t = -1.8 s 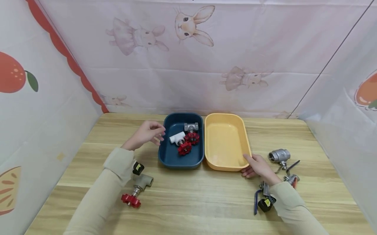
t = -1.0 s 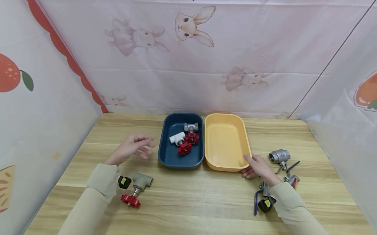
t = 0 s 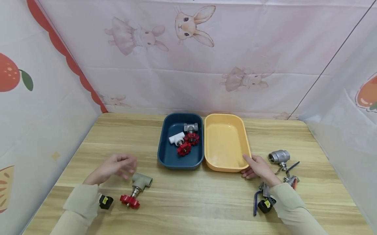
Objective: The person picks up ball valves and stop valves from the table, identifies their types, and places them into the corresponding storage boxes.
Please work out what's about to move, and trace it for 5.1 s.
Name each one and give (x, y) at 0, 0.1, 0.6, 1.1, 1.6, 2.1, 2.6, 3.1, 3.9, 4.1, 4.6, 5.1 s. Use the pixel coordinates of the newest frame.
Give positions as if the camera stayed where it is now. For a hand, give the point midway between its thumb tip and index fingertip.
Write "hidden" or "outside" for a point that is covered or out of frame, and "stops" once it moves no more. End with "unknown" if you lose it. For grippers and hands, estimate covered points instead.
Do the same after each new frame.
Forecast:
grey-green stop valve with red handwheel: (136, 190) (136, 190) (136, 190) (136, 190) (138, 191) (138, 191) (138, 190) (139, 189) (137, 186) (136, 185) (137, 180) (137, 176)
left hand: (133, 160) (132, 163) (132, 169) (133, 173) (136, 178) (135, 178) (137, 175) (138, 175) (136, 172) (135, 170) (135, 167) (134, 162)

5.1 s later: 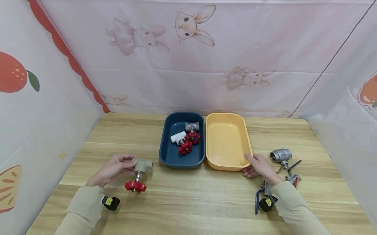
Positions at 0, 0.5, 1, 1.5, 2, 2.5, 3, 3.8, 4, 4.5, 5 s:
grey-green stop valve with red handwheel: (140, 174) (140, 168) (146, 159) (153, 151) (161, 143) (170, 141) (175, 141) (181, 128) stops
left hand: (136, 161) (137, 154) (142, 145) (147, 138) (155, 131) (164, 131) (168, 131) (172, 119) stops

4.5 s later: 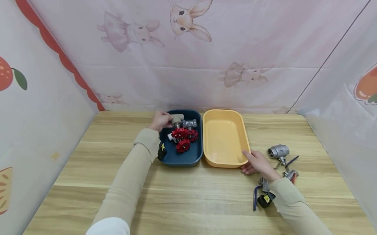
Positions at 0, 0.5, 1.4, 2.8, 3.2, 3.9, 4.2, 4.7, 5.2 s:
left hand: (170, 117) (169, 118) (167, 122) (160, 115) (157, 117) (148, 128) (145, 135) (149, 142) (159, 144)
right hand: (239, 153) (239, 153) (239, 153) (238, 153) (238, 153) (242, 149) (252, 147) (267, 150) (289, 153)

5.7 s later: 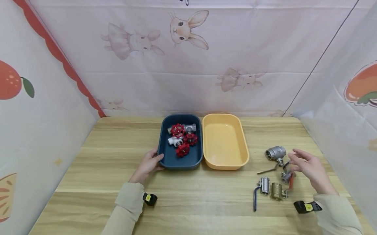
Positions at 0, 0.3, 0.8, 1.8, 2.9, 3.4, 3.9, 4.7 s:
large silver ball valve with grey lever: (276, 154) (276, 154) (276, 154) (275, 153) (278, 151) (279, 147) (276, 145) (271, 138)
right hand: (289, 151) (283, 146) (276, 148) (272, 160) (277, 153) (277, 148) (275, 145) (269, 137)

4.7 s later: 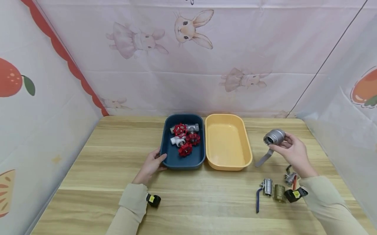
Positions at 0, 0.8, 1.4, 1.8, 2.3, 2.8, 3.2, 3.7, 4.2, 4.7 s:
large silver ball valve with grey lever: (275, 139) (262, 128) (248, 121) (242, 118) (232, 117) (221, 120) (217, 122) (216, 126) (216, 129) (215, 130)
right hand: (273, 138) (259, 126) (246, 121) (241, 117) (230, 117) (219, 120) (216, 122) (215, 125) (214, 130) (212, 131)

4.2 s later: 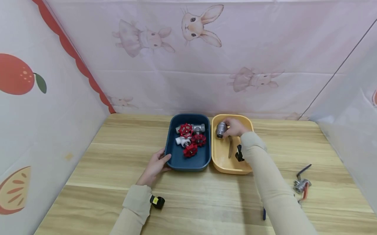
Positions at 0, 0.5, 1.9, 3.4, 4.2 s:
right hand: (220, 131) (218, 132) (223, 124) (244, 126) (272, 132)

